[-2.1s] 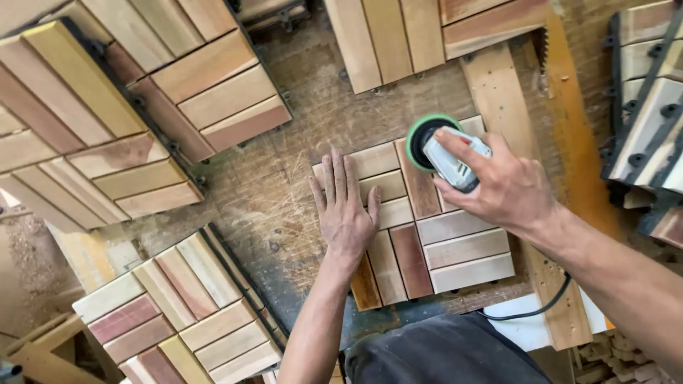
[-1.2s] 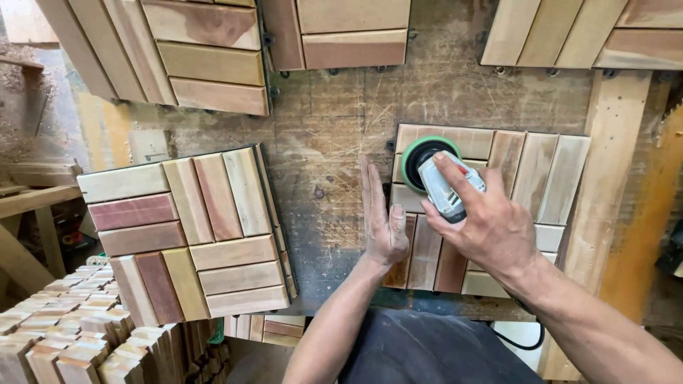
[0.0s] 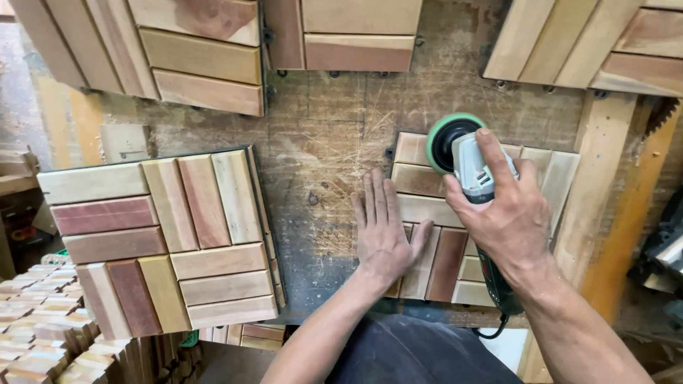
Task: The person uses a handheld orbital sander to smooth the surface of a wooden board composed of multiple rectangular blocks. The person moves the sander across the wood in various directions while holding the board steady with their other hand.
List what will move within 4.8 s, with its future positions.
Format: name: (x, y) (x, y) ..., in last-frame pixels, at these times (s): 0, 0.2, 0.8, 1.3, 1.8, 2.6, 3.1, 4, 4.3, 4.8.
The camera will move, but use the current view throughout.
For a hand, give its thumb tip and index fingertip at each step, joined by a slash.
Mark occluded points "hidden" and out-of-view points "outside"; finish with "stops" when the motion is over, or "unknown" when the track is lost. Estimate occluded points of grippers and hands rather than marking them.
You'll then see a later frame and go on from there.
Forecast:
handheld sander with green pad: (475, 175) (454, 173) (526, 190) (450, 170) (469, 188) (453, 183) (440, 202) (522, 211) (521, 189) (494, 180)
left hand: (432, 221)/(388, 181) (431, 221)/(388, 182) (432, 223)/(389, 182) (431, 232)/(387, 186) (421, 224)/(385, 187) (412, 222)/(375, 189) (403, 227)/(370, 193) (436, 202)/(428, 155) (433, 192)/(425, 145) (418, 198)/(411, 152)
right hand: (450, 180)/(484, 132) (428, 181)/(458, 133) (499, 190)/(547, 146) (425, 180)/(454, 130) (444, 200)/(471, 150) (429, 199)/(453, 145) (418, 218)/(437, 166) (494, 218)/(535, 173) (491, 197)/(536, 146) (466, 192)/(508, 137)

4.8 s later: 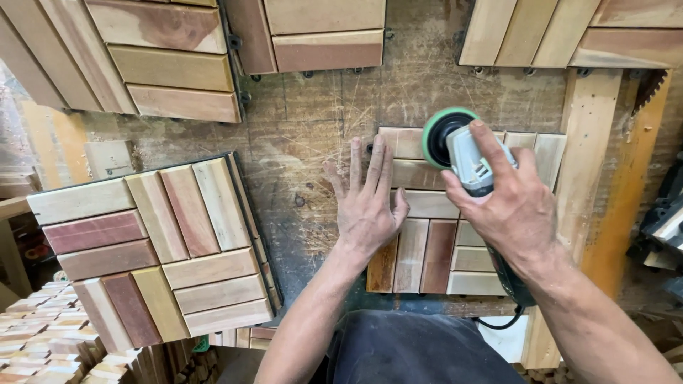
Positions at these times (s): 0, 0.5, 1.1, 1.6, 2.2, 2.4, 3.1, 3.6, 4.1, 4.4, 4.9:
handheld sander with green pad: (471, 167) (541, 176) (424, 160) (449, 160) (577, 187) (552, 190) (444, 187) (532, 206) (411, 192) (415, 219) (491, 229)
left hand: (400, 191)/(387, 146) (416, 195)/(410, 152) (367, 176)/(336, 137) (396, 184)/(363, 142) (427, 181)/(411, 137) (413, 175)/(408, 139) (362, 174)/(355, 133) (383, 176)/(385, 141) (345, 178)/(351, 144) (347, 176)/(354, 140) (358, 178)/(367, 144)
right hand: (444, 181)/(480, 122) (517, 171)/(566, 127) (399, 174)/(425, 120) (423, 174)/(452, 120) (559, 171)/(610, 140) (536, 186)/(578, 145) (419, 205)/(445, 154) (500, 216)/(547, 166) (389, 209)/(405, 159) (393, 242)/(406, 193) (467, 252)/(496, 198)

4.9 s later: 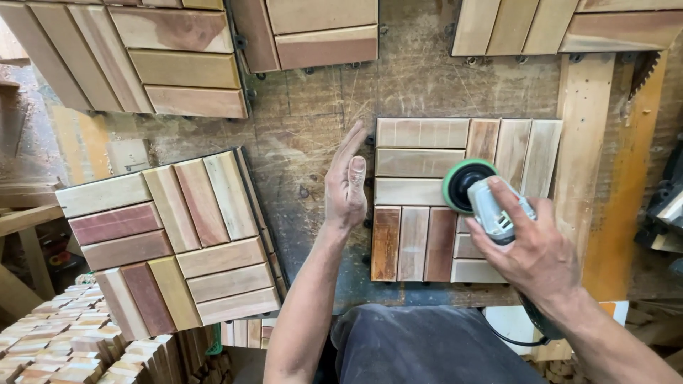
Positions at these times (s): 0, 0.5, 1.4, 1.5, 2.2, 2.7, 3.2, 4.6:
handheld sander with green pad: (492, 211) (417, 222) (527, 188) (539, 165) (528, 257) (523, 242) (583, 240) (575, 241)
left hand: (359, 161)/(368, 131) (354, 152)/(363, 126) (440, 183)/(428, 137) (446, 178)/(436, 133) (450, 157)/(442, 112) (454, 153)/(445, 112) (451, 155)/(438, 115) (452, 150)/(440, 116)
right hand: (470, 236)/(495, 181) (400, 243)/(403, 199) (503, 199)/(538, 147) (513, 173)/(551, 124) (499, 267)/(534, 229) (495, 249)/(532, 214) (556, 236)/(611, 203) (542, 245)/(599, 211)

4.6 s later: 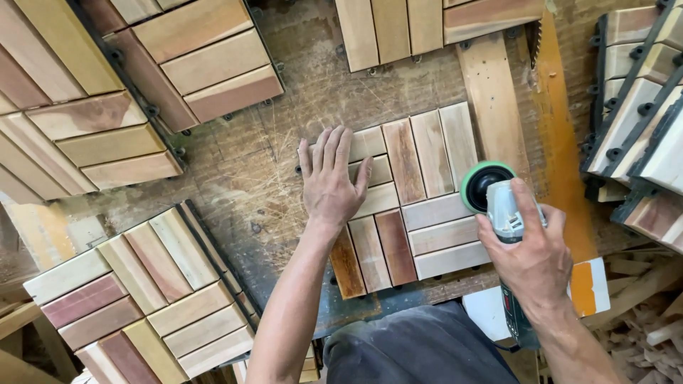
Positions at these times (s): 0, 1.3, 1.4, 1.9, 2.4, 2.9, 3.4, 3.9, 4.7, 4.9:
handheld sander with green pad: (505, 217) (491, 279) (473, 284) (477, 298) (499, 298) (433, 304) (412, 247) (399, 254) (377, 252) (371, 261)
left hand: (369, 159)/(348, 131) (375, 161)/(357, 130) (374, 160)/(357, 130) (391, 185)/(371, 143) (395, 234)/(383, 194) (363, 208)/(332, 172) (340, 197)/(308, 165) (338, 198)/(308, 165) (313, 207)/(302, 166) (294, 207)/(295, 168)
right hand: (479, 226)/(517, 182) (465, 287)/(498, 253) (448, 295)/(474, 261) (456, 309)/(477, 276) (476, 297)/(509, 266) (416, 317)/(427, 282) (400, 264)/(405, 222) (387, 277)/(386, 230) (367, 272)/(361, 230) (362, 283)/(354, 241)

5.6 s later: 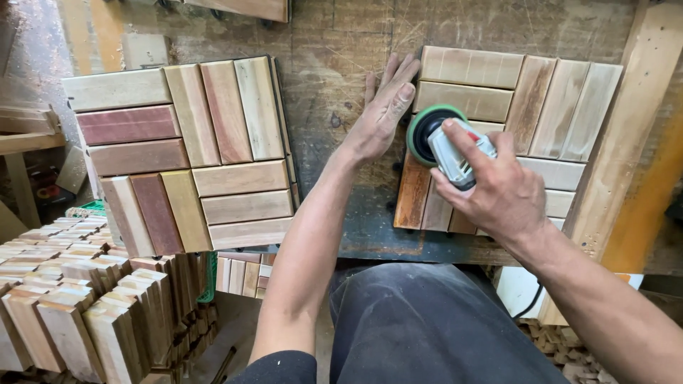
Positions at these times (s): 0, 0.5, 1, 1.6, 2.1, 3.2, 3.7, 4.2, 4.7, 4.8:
handheld sander with green pad: (456, 155) (443, 204) (440, 186) (462, 152) (455, 157) (446, 148) (463, 146) (461, 189) (451, 180) (440, 203)
left hand: (409, 89)/(420, 61) (473, 89)/(486, 56) (473, 70)/(481, 59) (474, 70)/(482, 56) (472, 70)/(481, 57) (475, 67)/(481, 56) (474, 65)/(481, 57) (459, 87)/(481, 55) (455, 82)/(481, 57) (458, 89)/(482, 58)
right hand: (433, 177)/(450, 123) (422, 228)/(435, 182) (421, 212)/(428, 163) (440, 175)/(456, 123) (433, 176)/(448, 129) (423, 171)/(438, 120) (440, 173)/(458, 114) (439, 219)/(449, 166) (432, 207)/(438, 151) (422, 229)/(424, 181)

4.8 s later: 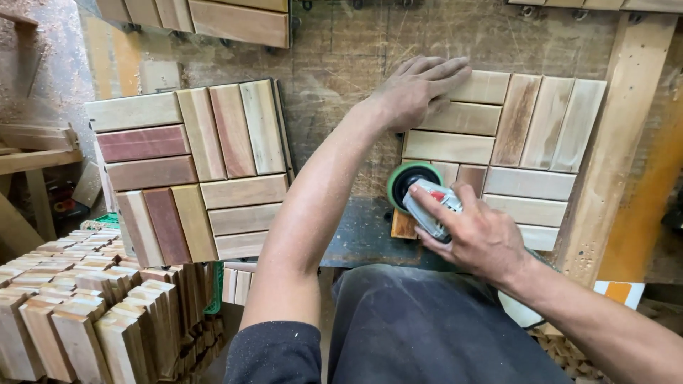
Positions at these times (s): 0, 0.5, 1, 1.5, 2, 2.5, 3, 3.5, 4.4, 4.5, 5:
handheld sander with green pad: (431, 209) (438, 257) (469, 234) (482, 202) (562, 232) (611, 171) (562, 204) (584, 164) (453, 83) (457, 77) (560, 94)
left hand: (449, 101)/(470, 72) (457, 112)/(473, 71) (461, 115)/(472, 70) (456, 108)/(472, 70) (460, 163)/(460, 114) (485, 231)/(479, 175) (464, 210)/(442, 158) (465, 223)/(445, 168) (461, 214)/(417, 157) (463, 212)/(418, 155) (473, 158)/(443, 92)
right hand: (415, 235)/(415, 188) (423, 278)/(419, 241) (449, 253)/(457, 214) (454, 226)/(477, 177) (538, 243)/(566, 208) (588, 169)/(619, 141) (538, 210)/(563, 177) (561, 169)/(594, 130) (430, 92)/(448, 47) (435, 88)/(454, 41) (530, 98)/(569, 56)

